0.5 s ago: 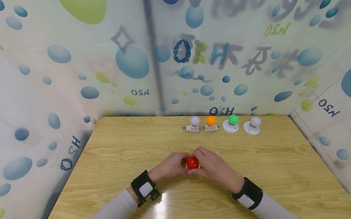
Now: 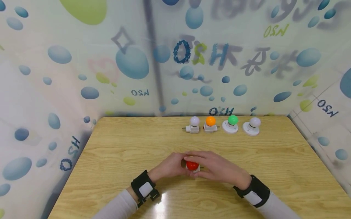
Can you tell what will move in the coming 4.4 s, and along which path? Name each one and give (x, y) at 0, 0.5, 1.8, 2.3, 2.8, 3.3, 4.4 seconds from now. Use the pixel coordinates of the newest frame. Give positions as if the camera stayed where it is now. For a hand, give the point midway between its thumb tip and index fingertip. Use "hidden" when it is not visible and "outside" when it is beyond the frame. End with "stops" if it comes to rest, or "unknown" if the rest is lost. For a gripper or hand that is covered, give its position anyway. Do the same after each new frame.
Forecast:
red light bulb: (192, 164) (192, 164) (192, 164) (193, 163) (192, 164) (192, 163) (182, 150)
white plug-in bulb socket: (194, 170) hidden hidden (193, 170) (194, 171) (193, 170) (184, 156)
left hand: (193, 167) (189, 169) (190, 169) (190, 168) (192, 168) (192, 169) (181, 155)
right hand: (187, 168) (187, 168) (188, 168) (187, 164) (188, 165) (188, 166) (202, 152)

